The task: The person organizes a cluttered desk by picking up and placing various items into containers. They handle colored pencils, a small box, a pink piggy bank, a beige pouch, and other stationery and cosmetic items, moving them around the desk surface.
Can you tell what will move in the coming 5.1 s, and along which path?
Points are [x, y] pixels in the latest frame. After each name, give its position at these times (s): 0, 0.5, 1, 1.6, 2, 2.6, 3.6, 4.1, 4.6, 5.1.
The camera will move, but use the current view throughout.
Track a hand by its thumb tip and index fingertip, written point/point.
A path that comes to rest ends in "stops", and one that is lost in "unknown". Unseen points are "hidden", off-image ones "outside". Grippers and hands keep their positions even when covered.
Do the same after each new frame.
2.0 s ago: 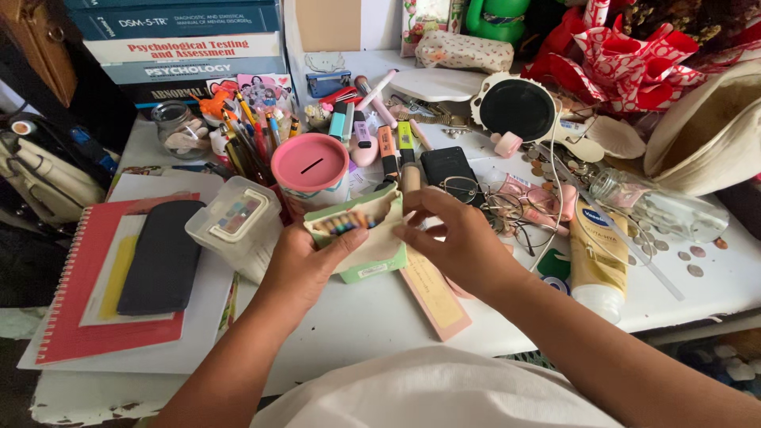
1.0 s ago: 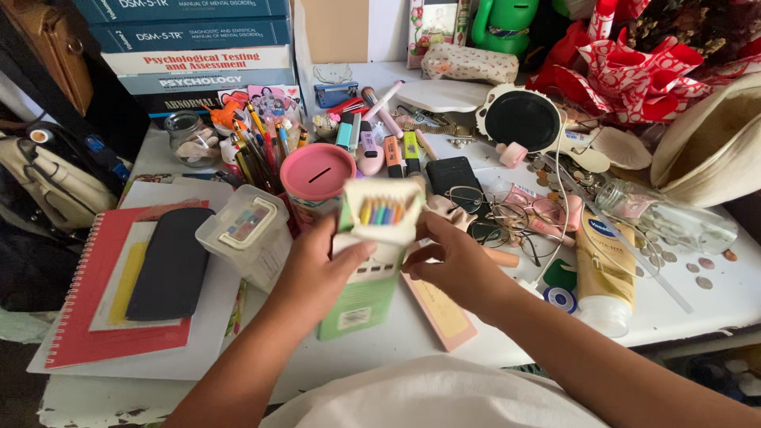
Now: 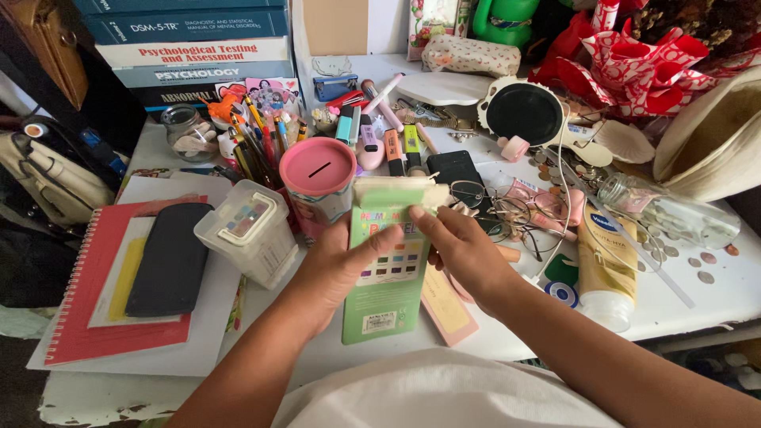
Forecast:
green colored pencil box: [386, 264] [393, 264] [399, 266] [394, 267] [391, 273] [407, 282] [327, 289] [336, 278] [310, 283] [88, 367]
left hand: [392, 231]/[397, 220] [380, 226]/[387, 218] [371, 206]/[388, 212] [355, 202]/[368, 211] [365, 225]/[369, 219] [381, 248]/[399, 234] [373, 195]/[361, 165] [332, 193]/[329, 197] [306, 212]/[311, 212] [15, 303]/[35, 302]
right hand: [416, 215]/[417, 244] [425, 200]/[407, 210] [421, 208]/[404, 203] [413, 225]/[410, 205] [418, 225]/[413, 213] [428, 209]/[429, 213] [374, 227]/[371, 227] [361, 198]/[367, 203] [357, 185]/[348, 202] [221, 334]/[224, 338]

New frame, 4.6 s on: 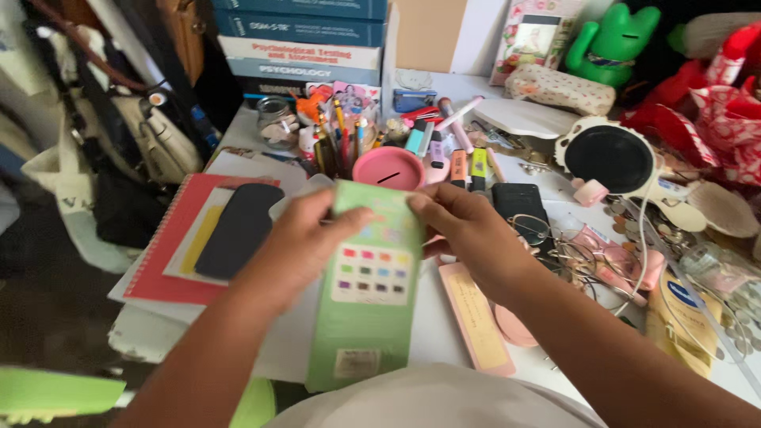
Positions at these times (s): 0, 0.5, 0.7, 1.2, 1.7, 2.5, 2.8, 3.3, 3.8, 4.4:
green colored pencil box: [369, 285] [173, 307] [171, 304] [179, 258] [217, 254] [217, 273] [219, 273] [220, 271] [220, 265] [211, 284]
dark calculator case: [238, 232] [238, 232] [238, 232] [228, 223] [216, 218] [225, 223] [226, 225] [225, 238] [234, 237] [232, 246]
red spiral notebook on stack of papers: [188, 241] [188, 241] [188, 241] [188, 241] [188, 241] [195, 235] [201, 236] [199, 249] [209, 251] [204, 253]
pink pencil cup with pencils: [339, 160] [339, 160] [339, 160] [339, 160] [339, 160] [339, 160] [339, 160] [339, 160] [339, 160] [306, 145]
left hand: [367, 216]/[371, 217] [113, 244]/[126, 246] [125, 245]/[135, 246] [152, 198]/[163, 202] [215, 189]/[203, 176] [200, 220]/[188, 203] [203, 219]/[171, 211] [190, 236]/[149, 239] [177, 240]/[155, 243] [272, 185]/[275, 151]
right hand: [420, 201]/[406, 215] [269, 311]/[269, 316] [232, 295]/[235, 274] [236, 241]/[239, 234] [226, 240]/[228, 225] [215, 255]/[261, 212] [210, 265]/[275, 228] [221, 276]/[271, 237] [226, 274]/[273, 235] [208, 165]/[204, 162]

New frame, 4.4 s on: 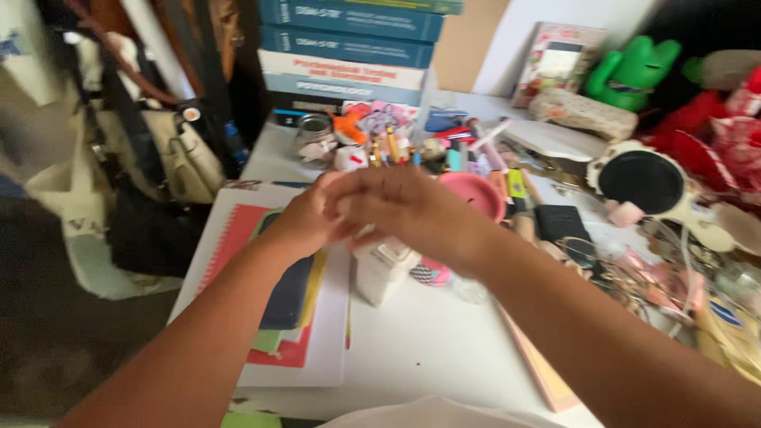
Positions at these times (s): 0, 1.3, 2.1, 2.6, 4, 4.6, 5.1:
pink pencil cup with pencils: [386, 172] [316, 156] [297, 134] [310, 131] stops
clear plastic marker box: [383, 269] [383, 269] [383, 269] [383, 269] [457, 339] [401, 223] [389, 180]
clear spray bottle: [472, 289] [472, 289] [472, 289] [472, 289] [472, 289] [483, 275] [482, 279]
small glass jar: [315, 139] hidden [331, 145] [329, 146] [343, 150] stops
left hand: [360, 216]/[357, 178] [330, 156]/[294, 114] [312, 131]/[270, 100] [317, 130]/[282, 101] [404, 365]/[421, 290] [423, 254]/[364, 230] [409, 218]/[375, 191]
right hand: [352, 207]/[332, 200] [395, 100]/[389, 106] [350, 141]/[349, 145] [350, 152]/[343, 152] [530, 235]/[516, 234] [506, 281]/[497, 253] [525, 233]/[516, 205]

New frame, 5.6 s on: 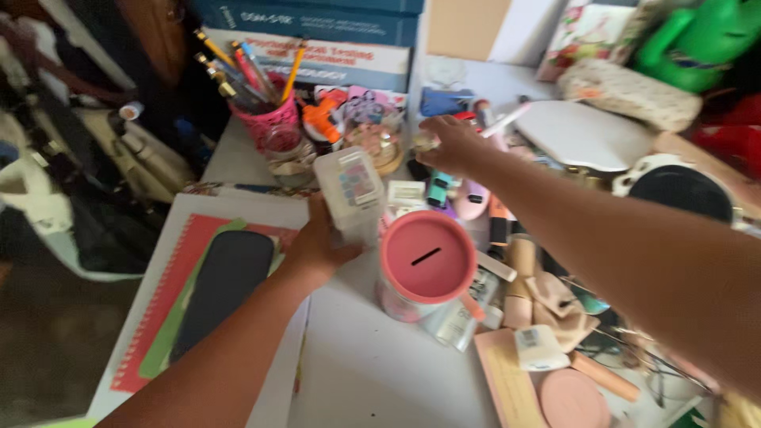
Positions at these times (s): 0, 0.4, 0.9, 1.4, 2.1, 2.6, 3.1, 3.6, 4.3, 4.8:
clear plastic marker box: [351, 199] [344, 201] [337, 199] [345, 197] [358, 183] stops
red stapler: [457, 129] [467, 141] [465, 154] [463, 170] [468, 185] [468, 185] [468, 185] [467, 153] [443, 36] [454, 22]
blue hole punch: [446, 102] [446, 102] [446, 102] [446, 102] [446, 102] [450, 62] [447, 47] stops
left hand: [361, 250]/[333, 197] [355, 252]/[323, 206] [354, 250]/[319, 197] [356, 251]/[323, 200] [429, 108]/[427, 114] [441, 141]/[434, 142] [435, 137]/[431, 140] [413, 142]/[414, 146] [432, 133]/[433, 133] [452, 124]/[455, 116]
right hand: [420, 160]/[424, 128] [448, 201]/[443, 176] [497, 197]/[510, 186] [471, 181]/[467, 163] [452, 121]/[452, 95] [458, 86]/[461, 76] [454, 83]/[450, 72] [483, 150]/[475, 145] [458, 59]/[447, 33] [461, 85]/[455, 40]

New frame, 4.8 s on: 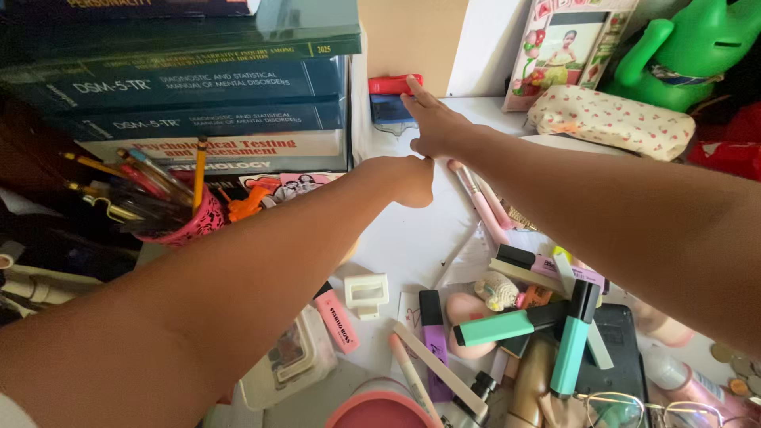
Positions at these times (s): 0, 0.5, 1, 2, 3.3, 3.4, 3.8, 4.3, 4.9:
clear plastic marker box: [288, 359] [288, 359] [288, 359] [387, 141] [385, 64] [387, 63] [387, 64] [460, 106] [447, 94]
pink-lidded Barbie coin bank: [380, 411] [380, 411] [380, 411] [460, 151] [389, 139] [396, 136] [403, 130] [384, 102] [397, 110]
left hand: [415, 197]/[419, 181] [410, 218]/[421, 215] [286, 397]/[284, 290] [435, 108]/[393, 41] [421, 197]/[362, 157] [433, 199]/[380, 176] [435, 169]/[365, 175] [413, 133]/[359, 149] [425, 160]/[364, 147]
right hand: [418, 150]/[403, 93] [413, 181]/[409, 125] outside/[353, 345] [470, 165]/[486, 75] [405, 66]/[417, 50] [404, 94]/[387, 81] [399, 77]/[416, 43] [466, 94]/[488, 53] [461, 74]/[470, 70]

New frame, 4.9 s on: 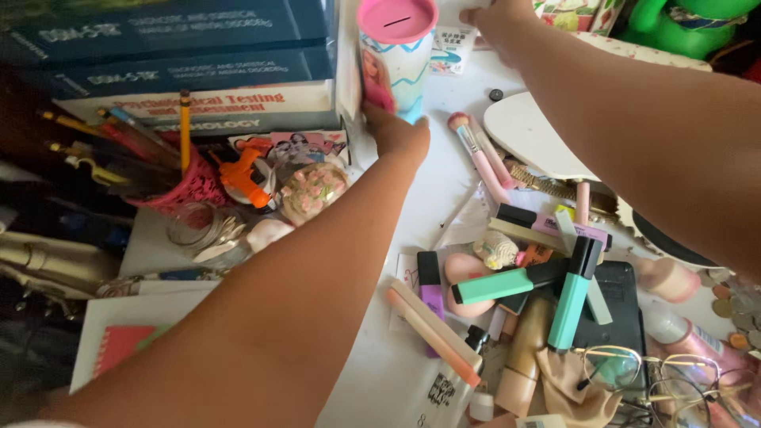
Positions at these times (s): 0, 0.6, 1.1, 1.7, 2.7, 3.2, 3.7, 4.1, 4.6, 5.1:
clear plastic marker box: [449, 42] [459, 16] stops
pink makeup brush: [478, 158] [478, 158] [466, 148] [467, 384] [610, 419] outside outside stops
clear spray bottle: [446, 383] [446, 383] [446, 383] [446, 383] [446, 383] hidden hidden hidden hidden outside
left hand: [424, 118]/[359, 103] [416, 157]/[397, 139] [428, 294]/[438, 285] [502, 395]/[493, 398] [572, 399]/[596, 371] outside/[734, 399] outside outside outside outside
right hand: [465, 19]/[475, 15] [477, 123]/[479, 121] [473, 185]/[489, 152] outside outside outside outside outside outside outside

